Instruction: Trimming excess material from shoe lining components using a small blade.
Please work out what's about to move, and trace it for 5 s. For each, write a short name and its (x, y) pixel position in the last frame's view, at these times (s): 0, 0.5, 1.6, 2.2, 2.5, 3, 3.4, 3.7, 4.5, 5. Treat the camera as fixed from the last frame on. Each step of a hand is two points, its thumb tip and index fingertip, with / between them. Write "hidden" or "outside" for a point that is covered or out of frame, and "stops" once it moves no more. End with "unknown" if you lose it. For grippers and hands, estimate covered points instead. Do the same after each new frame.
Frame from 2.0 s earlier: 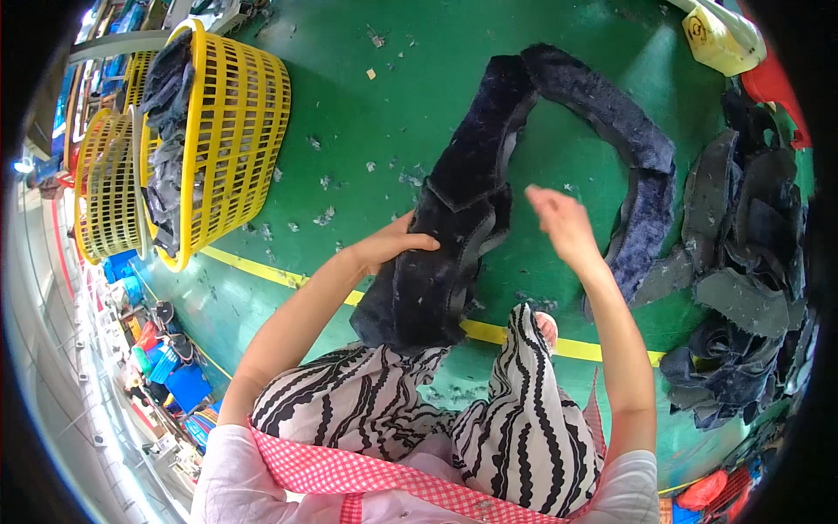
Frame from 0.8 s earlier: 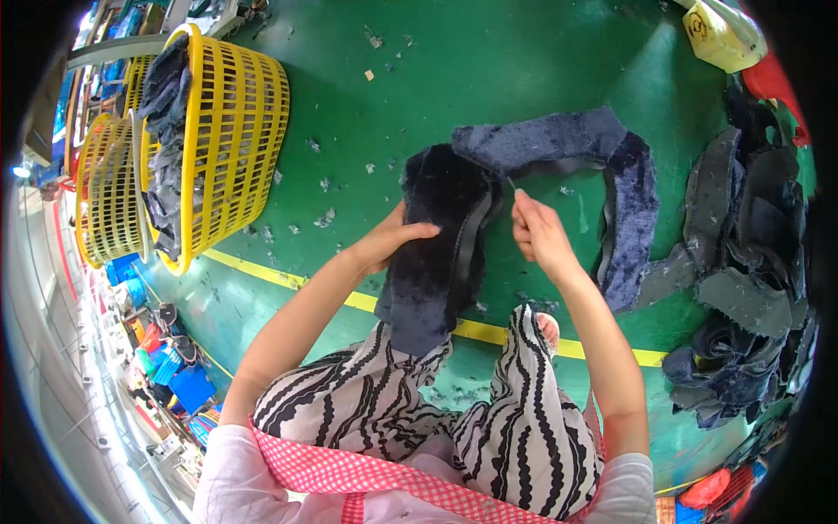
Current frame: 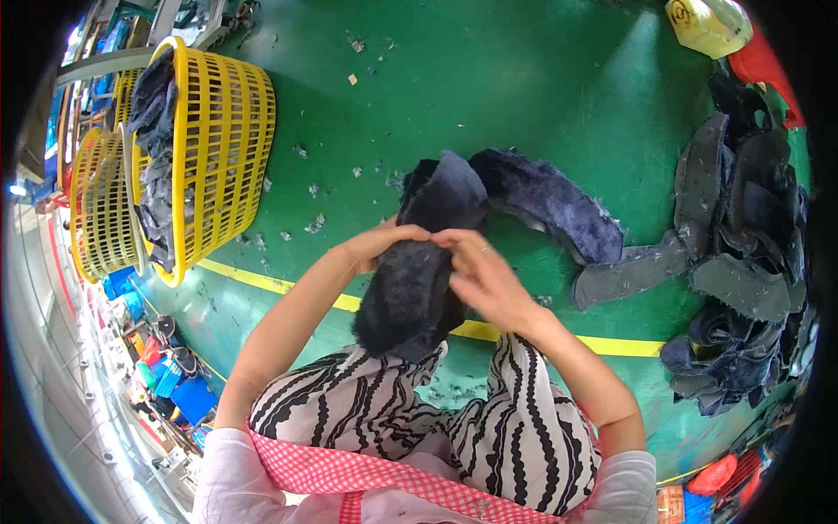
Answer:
stack of dark furry lining pieces: (416, 262) (421, 261) (420, 261) (427, 252) (426, 255) (436, 249) (428, 250) (436, 254) (437, 243) (443, 237)
small metal thread snips: (504, 180) (492, 214) (528, 189) (509, 214) (497, 228) (511, 219) (492, 235) (475, 249) (434, 283) (479, 253)
strip of linked dark lining pieces: (557, 207) (557, 207) (559, 186) (609, 192) (610, 198) (610, 198) (590, 164) (592, 146) (609, 276) (615, 245)
left hand: (430, 228)/(438, 232) (413, 243)/(421, 242) (408, 240)/(411, 248) (419, 230)/(428, 237) (419, 242)/(425, 245) (429, 237)/(437, 235) (420, 234)/(425, 242) (435, 234)/(440, 244) (433, 224)/(443, 231) (423, 236)/(431, 246)
right hand: (467, 262)/(472, 259) (498, 203)/(499, 236) (539, 199)/(544, 186) (444, 278)/(454, 277) (509, 228)/(512, 264) (524, 214)/(520, 251) (551, 170)/(569, 163) (531, 157)/(542, 148) (447, 297)/(454, 285) (447, 297)/(456, 289)

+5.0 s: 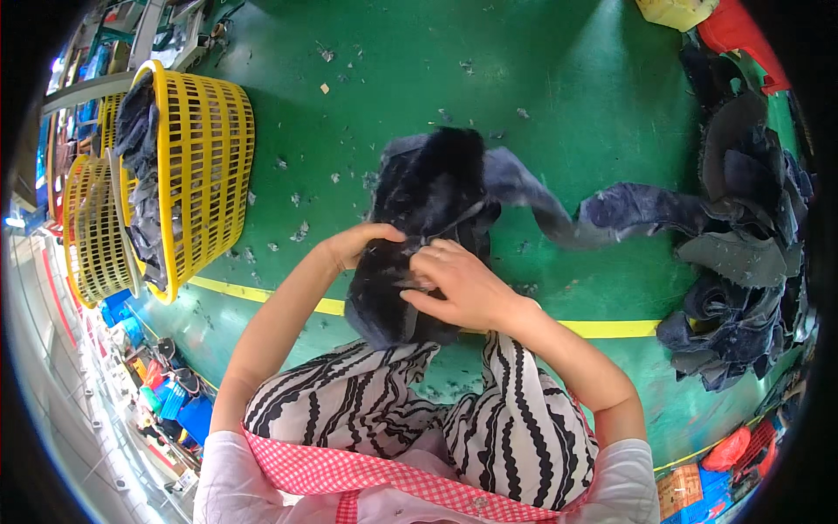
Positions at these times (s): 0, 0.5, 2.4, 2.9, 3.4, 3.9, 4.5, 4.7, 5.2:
stack of dark furry lining pieces: (419, 233) (432, 246) hidden hidden hidden hidden hidden hidden hidden
stack of dark furry lining pieces: hidden hidden (521, 162) (434, 270) (448, 244) (452, 236) (441, 260) (448, 253) (452, 265)
small metal thread snips: (454, 244) (493, 213) hidden hidden (519, 225) (524, 234) (527, 232) stops
strip of linked dark lining pieces: (576, 225) (576, 225) (649, 181) (579, 200) (584, 196) (581, 174) (592, 157) (599, 232) (591, 216)
left hand: (401, 235)/(410, 244) (409, 245)/(420, 247) (126, 201)/(125, 184) (442, 244)/(447, 210) (444, 249)/(456, 215) (442, 246)/(449, 226) (441, 249)/(446, 253) (453, 225)/(466, 231) (453, 245)/(462, 226)
right hand: (426, 291)/(434, 281) (502, 208)/(503, 245) (526, 172)/(539, 161) (488, 267)/(485, 277) (523, 229)/(520, 258) (525, 249)/(534, 262) (511, 200)/(518, 187) (466, 278)/(465, 263) (539, 232)/(530, 264)

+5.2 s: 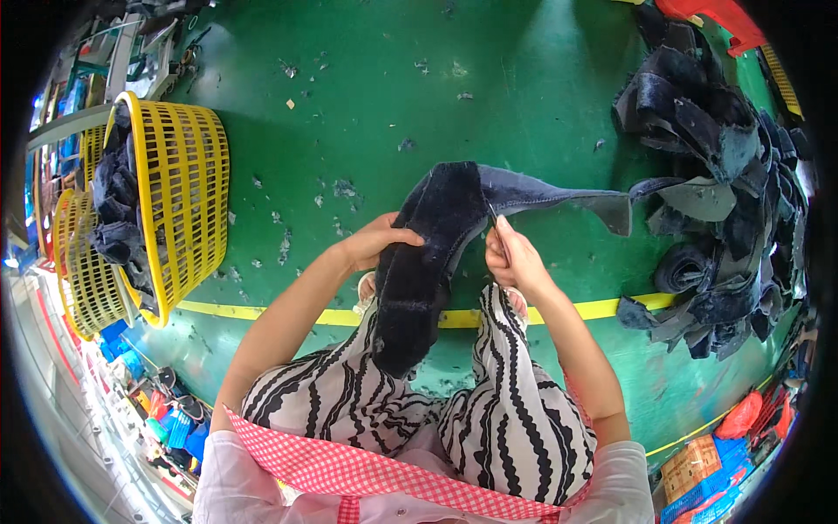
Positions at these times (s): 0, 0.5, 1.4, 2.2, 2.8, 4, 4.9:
stack of dark furry lining pieces: (423, 262) (421, 275) (413, 260) (404, 257) (415, 255) (416, 259) (410, 233)
small metal thread snips: (494, 216) (494, 219) (494, 224) (494, 220) (493, 217) hidden (478, 182)
strip of linked dark lining pieces: (557, 196) (588, 149) (570, 208) (574, 196) (541, 168) (583, 141) (588, 165)
left hand: (421, 242)/(429, 223) (426, 246)/(429, 238) (424, 239)/(428, 223) (411, 230)/(409, 221) (419, 233)/(425, 213) (425, 241)/(426, 230) (399, 236)/(414, 220)
right hand: (503, 219)/(499, 251) (566, 148)/(576, 135) (500, 229)/(498, 259) (520, 204)/(513, 193) (504, 221)/(500, 252) (500, 126)/(512, 121) (479, 189)/(482, 218)

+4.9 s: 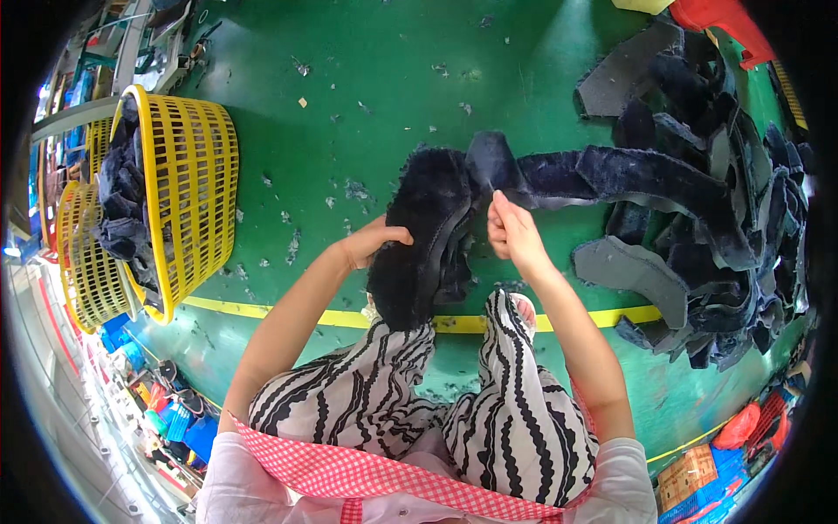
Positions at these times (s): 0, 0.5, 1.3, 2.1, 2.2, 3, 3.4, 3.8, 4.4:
stack of dark furry lining pieces: (423, 238) (418, 244) (432, 244) (423, 242) (416, 245) (428, 237) (426, 237) (424, 240) (411, 251)
small metal thread snips: (494, 190) (501, 172) (498, 223) (520, 159) (518, 165) (499, 226) (511, 216) hidden hidden
strip of linked dark lining pieces: (602, 177) (619, 169) (591, 189) (602, 183) (607, 173) (592, 209) (592, 209) (600, 199) (612, 223)
left hand: (412, 241)/(426, 224) (410, 239)/(417, 226) (428, 242)/(429, 221) (414, 233)/(413, 219) (407, 232)/(408, 219) (420, 233)/(423, 224) (416, 231)/(414, 225) (417, 229)/(410, 225) (418, 221)/(430, 231)
right hand: (494, 197)/(496, 225) (515, 192)/(514, 172) (504, 231)/(496, 263) (531, 172)/(533, 165) (509, 171)/(509, 157) (509, 228)/(508, 260) (514, 223)/(511, 251) (551, 186)/(555, 179) (432, 262)/(428, 258)

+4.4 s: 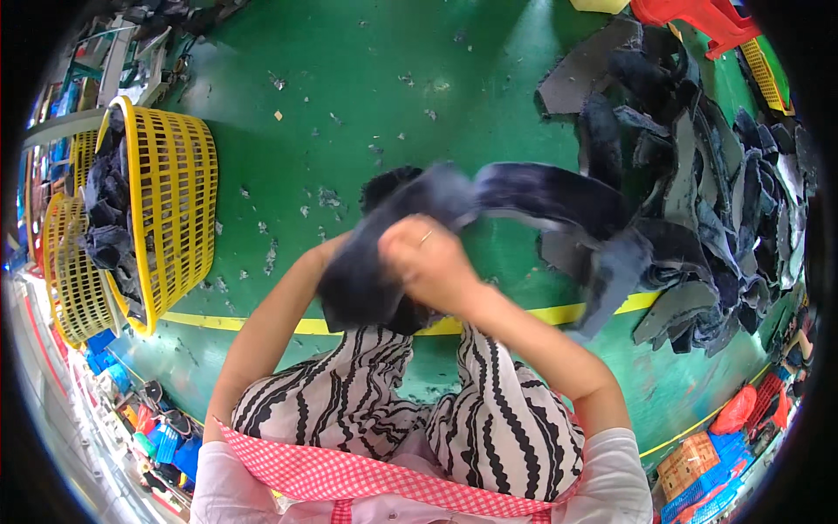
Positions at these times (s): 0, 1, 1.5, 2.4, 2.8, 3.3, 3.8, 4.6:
stack of dark furry lining pieces: (382, 252) (389, 252) (374, 235) (392, 237) (391, 237) (393, 236) (388, 254) (98, 278)
small metal thread snips: hidden (441, 226) (447, 218) (458, 201) (458, 194) hidden hidden hidden
strip of linked dark lining pieces: (570, 203) (515, 199) (515, 199) (468, 182) (462, 172) (458, 168) (491, 145) hidden
left hand: (388, 224)/(401, 234) (377, 249)/(383, 235) (351, 230)/(347, 225) (376, 250)/(374, 213) (377, 247)/(376, 215) (376, 246)/(377, 211) (378, 246)/(369, 223) (93, 313)/(96, 300)
right hand: (401, 260)/(397, 254) (450, 224)/(459, 257) (545, 202)/(561, 213) (468, 202)/(463, 236) (470, 195)/(471, 232) (481, 186)/(481, 224) (496, 162)/(509, 153) (304, 242)/(306, 247)

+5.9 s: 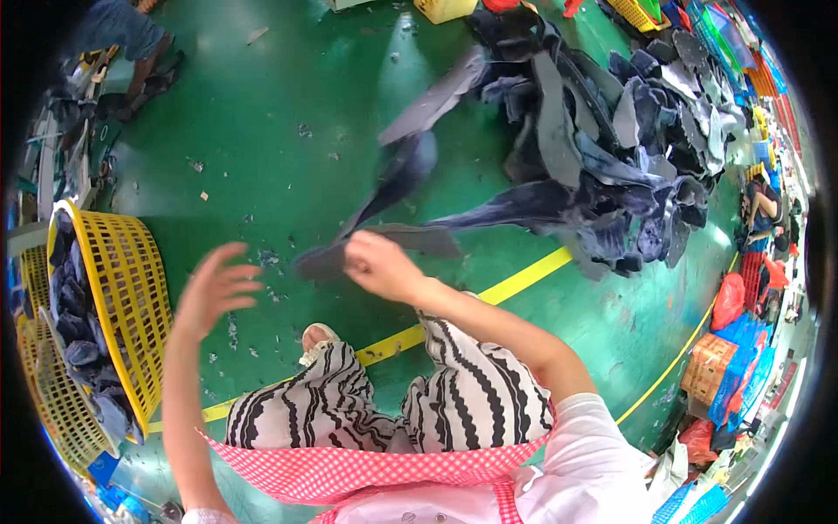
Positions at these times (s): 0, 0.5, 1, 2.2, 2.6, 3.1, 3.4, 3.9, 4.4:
small metal thread snips: hidden hidden hidden (371, 255) (383, 253) (348, 232) (327, 218) (301, 202) hidden
curved grey-backed lining piece: (334, 255) (320, 94) (447, 169) (359, 180) (339, 157) (346, 224) (255, 174) (328, 254) (271, 222)
left hand: (217, 253)/(241, 250) (278, 72)/(293, 72) (405, 218)/(399, 201) (344, 213)/(346, 206) (304, 152)/(329, 146) (325, 230)/(325, 214) (211, 241)/(208, 222) (320, 257)/(304, 241) (255, 241)/(254, 232)
right hand: (353, 270)/(357, 260) (521, 272)/(536, 260) (408, 265)/(413, 254) (379, 246)/(388, 266) (388, 258)/(400, 277) (566, 129)/(575, 121) (671, 158)/(675, 169) (324, 198)/(320, 190) (701, 84)/(703, 83)

